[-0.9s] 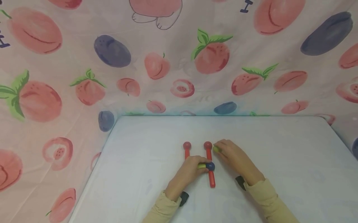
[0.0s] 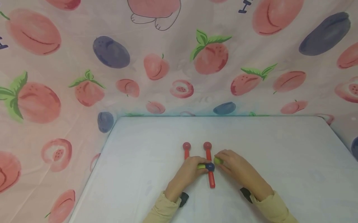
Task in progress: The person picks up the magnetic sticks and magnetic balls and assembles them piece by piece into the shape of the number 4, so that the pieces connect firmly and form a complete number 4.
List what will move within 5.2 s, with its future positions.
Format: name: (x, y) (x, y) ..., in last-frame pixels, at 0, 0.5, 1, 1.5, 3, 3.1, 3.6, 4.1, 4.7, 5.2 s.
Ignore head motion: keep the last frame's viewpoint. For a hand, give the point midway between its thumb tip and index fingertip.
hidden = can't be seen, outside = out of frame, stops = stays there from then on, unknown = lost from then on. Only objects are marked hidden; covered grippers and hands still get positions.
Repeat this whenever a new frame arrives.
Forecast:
green magnetic ball: (218, 161) (218, 166) (217, 174) (216, 179) (214, 192) stops
right hand: (217, 162) (217, 167) (216, 176) (215, 181) (214, 195) stops

